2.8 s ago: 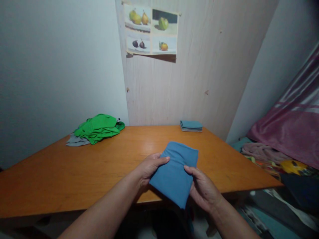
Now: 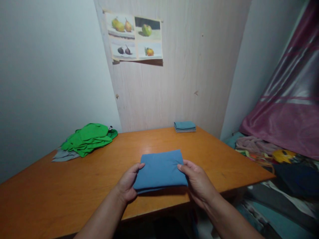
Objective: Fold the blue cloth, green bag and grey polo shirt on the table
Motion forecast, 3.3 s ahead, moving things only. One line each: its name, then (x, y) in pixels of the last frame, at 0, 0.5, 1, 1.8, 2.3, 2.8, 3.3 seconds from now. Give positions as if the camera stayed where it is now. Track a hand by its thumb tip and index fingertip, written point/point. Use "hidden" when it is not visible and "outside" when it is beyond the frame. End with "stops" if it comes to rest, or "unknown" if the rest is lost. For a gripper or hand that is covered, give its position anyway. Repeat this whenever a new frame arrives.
folded blue cloth: (160, 171) (168, 173) (171, 171) (171, 176) (169, 178) (164, 179) (165, 176)
left hand: (147, 166)/(153, 165) (158, 171)/(157, 164) (160, 169)/(156, 162) (145, 162)/(145, 160) (149, 166)/(151, 162) (151, 171)/(153, 167) (151, 170)/(154, 167)
right hand: (178, 165)/(175, 164) (183, 168)/(181, 168) (185, 168)/(183, 166) (174, 162)/(174, 152) (171, 165)/(172, 154) (166, 171)/(165, 160) (153, 178)/(150, 164)

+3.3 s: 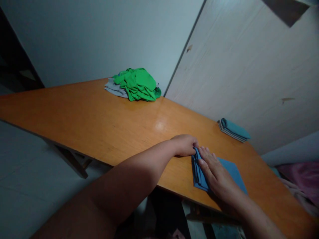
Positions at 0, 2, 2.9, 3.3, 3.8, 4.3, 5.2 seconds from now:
folded blue cloth: (223, 174) (222, 171) (217, 170) (229, 179) (225, 175) (219, 170) (245, 178)
left hand: (193, 153)/(197, 152) (224, 176)/(233, 159) (232, 184)/(231, 164) (235, 170)/(232, 157) (227, 199)/(224, 191) (217, 186)/(213, 185) (254, 171)/(247, 166)
right hand: (200, 163)/(198, 148) (296, 198)/(266, 179) (282, 194)/(259, 180) (288, 197)/(262, 183) (272, 212)/(256, 206) (261, 216)/(241, 207) (250, 180)/(246, 174)

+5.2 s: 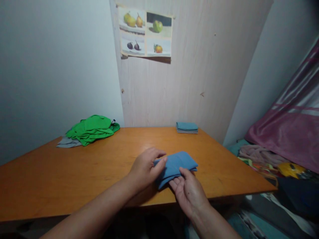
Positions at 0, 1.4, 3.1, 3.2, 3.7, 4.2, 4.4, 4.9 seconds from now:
folded blue cloth: (175, 167) (186, 117) (184, 120) (184, 120) (184, 120) (181, 121) stops
left hand: (165, 160)/(166, 158) (167, 152)/(166, 148) stops
right hand: (178, 167)/(177, 163) (191, 120)/(191, 118) (187, 125)/(187, 124) (187, 125)/(187, 125) (191, 126)/(190, 127) (185, 116)/(185, 118) (181, 118)/(183, 118) (179, 121)/(183, 121)

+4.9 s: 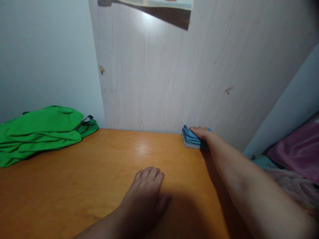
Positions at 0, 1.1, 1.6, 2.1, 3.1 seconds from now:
left hand: (167, 195)/(166, 180) (168, 194)/(165, 180) (166, 187)/(164, 180) (154, 177)/(160, 167) unknown
right hand: (188, 127)/(192, 127) (187, 129)/(193, 127) (180, 155)/(184, 150) (174, 171)/(174, 164) (176, 171)/(174, 168)

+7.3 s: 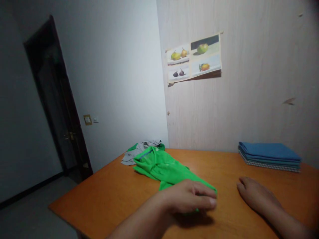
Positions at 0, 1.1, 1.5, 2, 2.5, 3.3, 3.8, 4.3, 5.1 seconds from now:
bright green polo shirt: (169, 173) (203, 213) (198, 223) (209, 229) (208, 229) (208, 228) (208, 227) (207, 228) (209, 231)
left hand: (220, 213)/(221, 205) (179, 177)/(181, 180) (199, 202)/(201, 205) (197, 183)/(195, 186) (199, 191)/(195, 187) (202, 191)/(195, 189) (205, 193)/(196, 192) (205, 198)/(198, 194) (201, 196)/(198, 194)
right hand: (239, 184)/(239, 182) (209, 188)/(205, 190) (204, 207)/(197, 179) (209, 185)/(207, 189) (206, 189)/(203, 191) (204, 191)/(203, 194) (206, 193)/(206, 190) (207, 195)/(206, 195) (204, 197)/(205, 199)

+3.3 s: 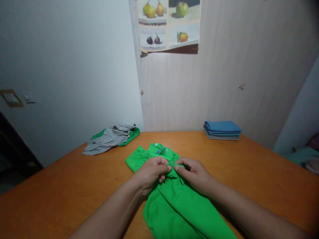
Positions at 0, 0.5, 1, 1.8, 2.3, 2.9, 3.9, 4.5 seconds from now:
left hand: (173, 168)/(167, 168) (176, 169)/(168, 170) (176, 174)/(170, 171) (172, 172)/(170, 171) (174, 169)/(174, 167) (172, 171)/(168, 169) (176, 167)/(172, 167) (176, 169)/(175, 172)
right hand: (176, 168)/(174, 170) (177, 169)/(177, 166) (177, 171)/(176, 171) (175, 172)/(176, 174) (179, 167)/(180, 168) (186, 156)/(186, 155) (175, 168)/(179, 170) (178, 168)/(181, 170)

